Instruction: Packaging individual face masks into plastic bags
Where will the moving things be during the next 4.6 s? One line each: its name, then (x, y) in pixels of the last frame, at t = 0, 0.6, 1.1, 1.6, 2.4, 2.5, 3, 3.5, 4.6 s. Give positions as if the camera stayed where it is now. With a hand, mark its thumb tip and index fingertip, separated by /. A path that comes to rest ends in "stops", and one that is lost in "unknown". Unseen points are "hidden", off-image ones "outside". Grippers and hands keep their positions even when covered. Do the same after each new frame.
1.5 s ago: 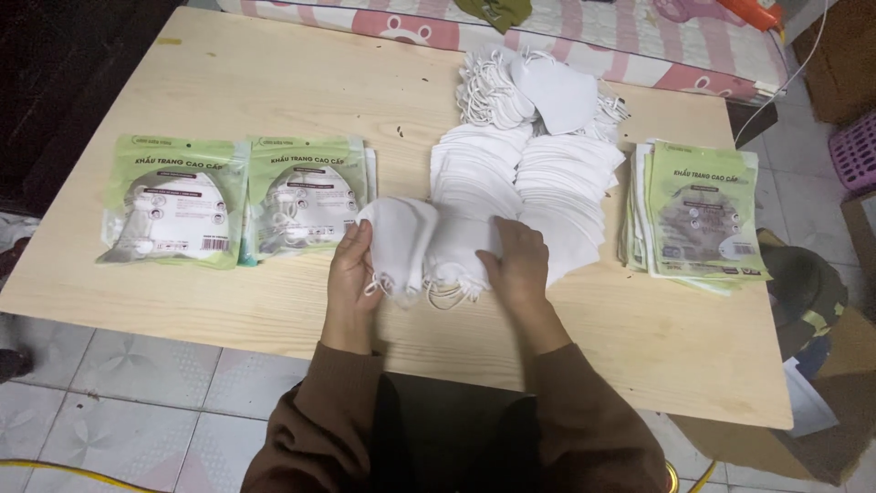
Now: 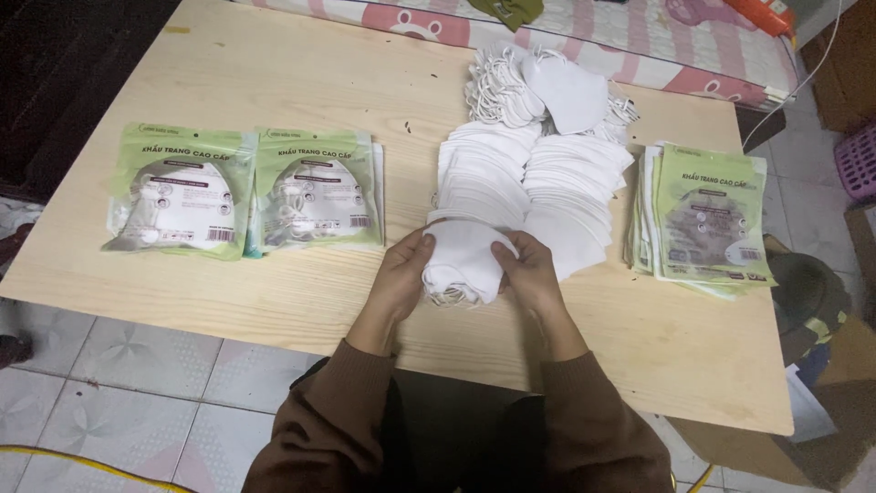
stack of white face masks: (463, 260) (397, 224) (429, 239) (460, 257) (397, 221) (402, 223) (437, 242) (462, 262) (428, 236)
white face mask: hidden (464, 250) (540, 211) (463, 254) hidden hidden hidden hidden hidden
white face mask: hidden hidden hidden hidden (467, 250) (472, 246) (525, 226) (465, 259) hidden
left hand: (432, 233)/(444, 221) (357, 215)/(364, 204) (391, 221)/(397, 207) (418, 229)/(433, 218) (363, 213)/(369, 201) (366, 213)/(370, 200) (405, 225)/(410, 212) (434, 237)/(444, 228) (389, 218)/(396, 208)
right hand: (495, 244)/(492, 242) (482, 253)/(499, 224) (579, 223)/(587, 220) (494, 244)/(496, 236) (491, 250)/(500, 229) (499, 246)/(506, 224) (562, 222)/(567, 217) (492, 245)/(491, 241) (550, 229)/(551, 227)

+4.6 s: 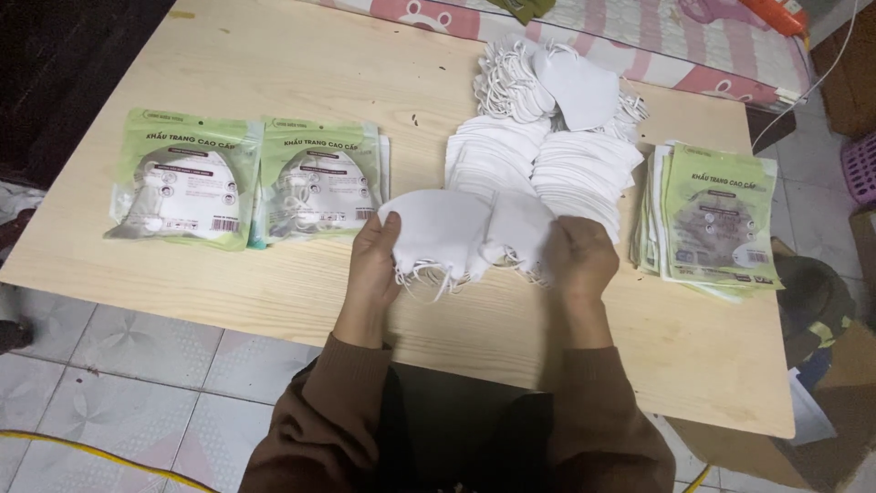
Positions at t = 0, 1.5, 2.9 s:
stack of white face masks: (435, 231) (458, 252) (432, 231)
white face mask: (521, 229) (461, 251) hidden
white face mask: hidden (529, 225) (469, 225)
left hand: (396, 211)/(403, 202) (427, 228)/(435, 220) (394, 216)/(398, 210)
right hand: (558, 227)/(559, 225) (540, 233)/(571, 204) (517, 233)/(518, 228)

